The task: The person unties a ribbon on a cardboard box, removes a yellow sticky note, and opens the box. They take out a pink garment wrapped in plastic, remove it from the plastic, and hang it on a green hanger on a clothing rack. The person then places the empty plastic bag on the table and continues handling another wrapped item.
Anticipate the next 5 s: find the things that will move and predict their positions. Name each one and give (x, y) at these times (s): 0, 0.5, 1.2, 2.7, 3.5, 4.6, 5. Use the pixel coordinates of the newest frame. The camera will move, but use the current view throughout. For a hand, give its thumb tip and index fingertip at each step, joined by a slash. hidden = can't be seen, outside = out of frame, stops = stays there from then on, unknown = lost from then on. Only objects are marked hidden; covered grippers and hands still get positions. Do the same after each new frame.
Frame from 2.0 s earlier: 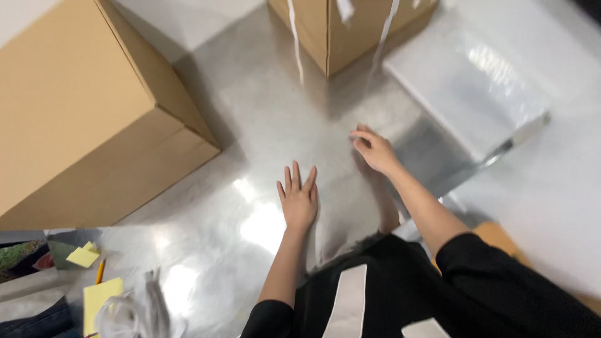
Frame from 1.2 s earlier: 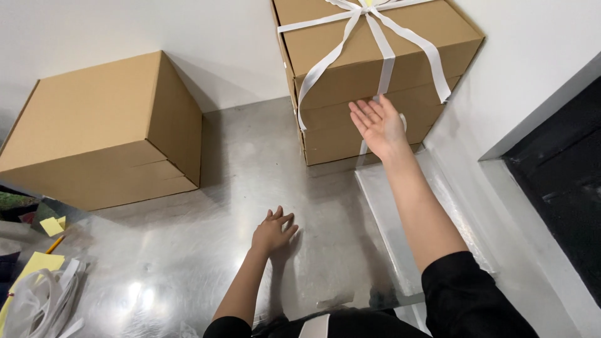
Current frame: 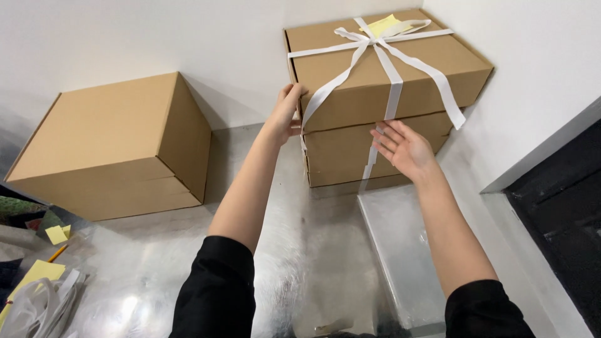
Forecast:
brown cardboard box: (387, 68) (295, 134) (241, 240) (247, 255) (245, 246) stops
long white ribbon: (373, 41) (289, 110) (229, 230) (230, 244) stops
yellow sticky note: (383, 26) (310, 84) (246, 196) (254, 212) (253, 205) (102, 259) outside
left hand: (308, 87)/(293, 86) (181, 190)/(189, 156) outside/(146, 304) (99, 184)/(135, 199) (176, 236)/(188, 226) (106, 277)/(108, 267) outside
right hand: (398, 120)/(386, 120) (425, 116)/(380, 128) (315, 214)/(301, 214) (276, 213)/(277, 200) (251, 200)/(260, 185) (106, 292)/(105, 292) (79, 310)/(75, 289)

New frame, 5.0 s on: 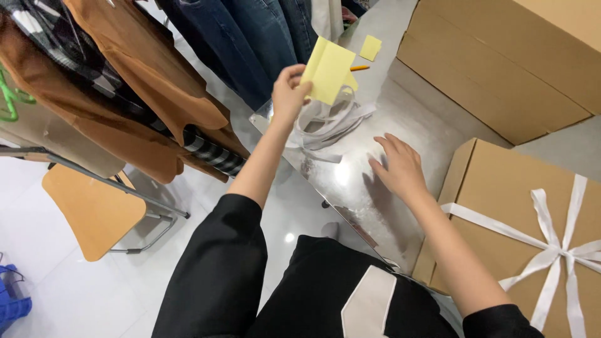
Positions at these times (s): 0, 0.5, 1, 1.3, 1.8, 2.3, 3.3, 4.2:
brown cardboard box: (526, 244) (526, 244) (526, 244) (526, 244) (553, 255) (530, 242) stops
long white ribbon: (562, 252) (562, 252) (562, 252) (562, 252) (562, 253) (548, 243) (582, 261) outside
left hand: (310, 84)/(303, 67) (306, 77)/(314, 64) (317, 86)/(314, 72) (321, 76)/(321, 64) (465, 190)/(466, 190) (538, 277)/(527, 270) (462, 234)/(462, 220) (598, 304)/(591, 276)
right hand: (371, 161)/(376, 138) (380, 165)/(387, 143) (375, 169)/(387, 145) (373, 172)/(387, 149) (583, 236)/(593, 226) (562, 268)/(573, 273) outside outside/(535, 300)

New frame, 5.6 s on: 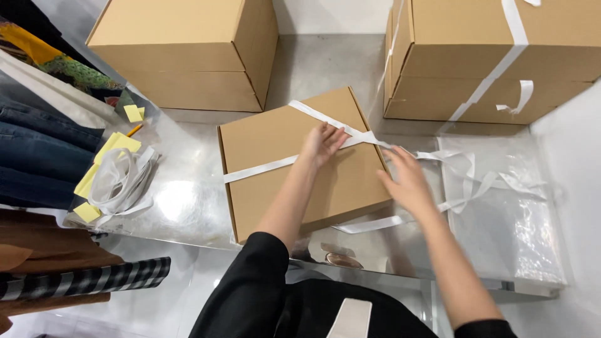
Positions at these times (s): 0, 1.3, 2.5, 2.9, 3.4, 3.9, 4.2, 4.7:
brown cardboard box: (305, 164) (315, 160) (316, 160) (330, 160) (328, 184) (357, 183) (341, 150) (316, 157)
long white ribbon: (362, 138) (267, 164) (303, 153) (318, 137) (307, 164) (228, 235) (182, 245) (300, 238)
left hand: (327, 120)/(329, 125) (115, 123)/(117, 116) (262, 203)/(239, 213) (285, 169)/(268, 158) (317, 160)/(302, 162) (165, 198)/(175, 197) (85, 307)/(95, 299) (277, 228)/(263, 219)
right hand: (379, 171)/(384, 150) (276, 164)/(273, 156) (363, 150)/(399, 157) (359, 166)/(393, 160) (374, 160)/(389, 138) (417, 146)/(406, 149) (395, 140)/(381, 131) (357, 165)/(348, 160)

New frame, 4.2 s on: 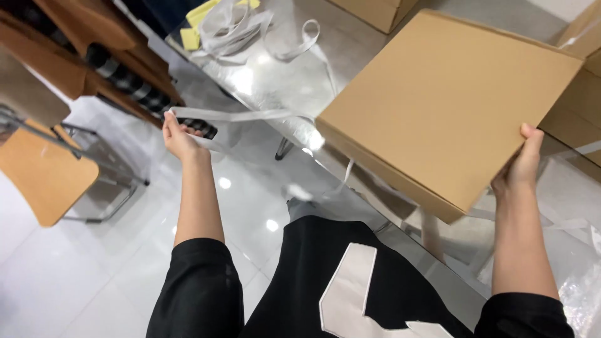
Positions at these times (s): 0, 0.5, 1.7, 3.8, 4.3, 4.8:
brown cardboard box: (449, 113) (401, 95) outside stops
long white ribbon: (254, 115) (352, 170) (268, 221) (20, 253) outside outside
left hand: (166, 113)/(173, 113) (338, 150)/(330, 136) (162, 187)/(167, 183) (19, 269)/(33, 271) outside (9, 295)/(14, 284)
right hand: (523, 128)/(510, 114) (479, 124)/(465, 119) (391, 219)/(402, 213) unknown

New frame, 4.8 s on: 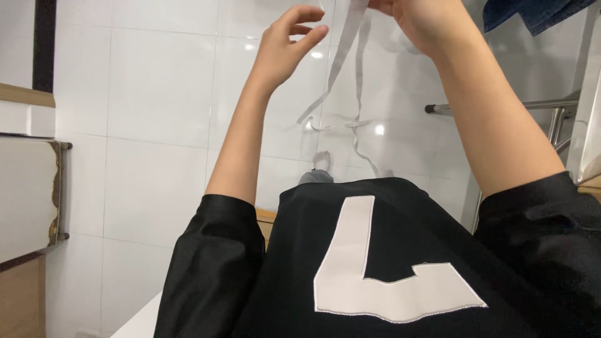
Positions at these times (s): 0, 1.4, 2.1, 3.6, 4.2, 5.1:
long white ribbon: (349, 33) outside outside outside outside outside
left hand: (324, 27)/(323, 16) (426, 1)/(410, 38) outside/(445, 7) outside outside outside

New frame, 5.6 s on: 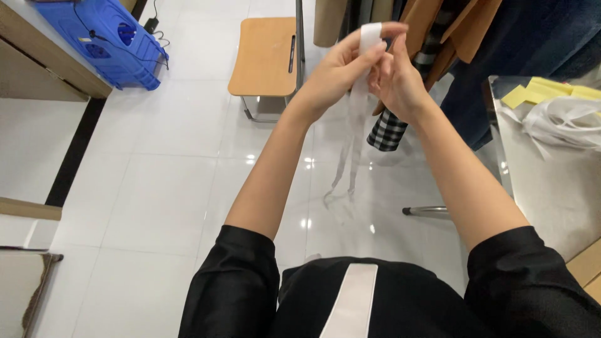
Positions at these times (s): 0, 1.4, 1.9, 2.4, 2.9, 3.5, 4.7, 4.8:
long white ribbon: (361, 84) (301, 123) (324, 111) (321, 124) (317, 126) (343, 136) (334, 130) (332, 129)
left hand: (385, 46)/(407, 29) (287, 106)/(340, 118) (345, 131)/(354, 122) (327, 111)/(345, 122) (327, 79)/(349, 78) (310, 108)/(336, 113) (344, 75)/(366, 73) (339, 69)/(362, 70)
right hand: (404, 33)/(386, 79) (307, 84)/(292, 82) (325, 79)/(311, 80) (358, 90)/(338, 98) (342, 130)/(304, 146) (327, 109)/(321, 123) (342, 135)/(317, 148) (331, 145)/(319, 155)

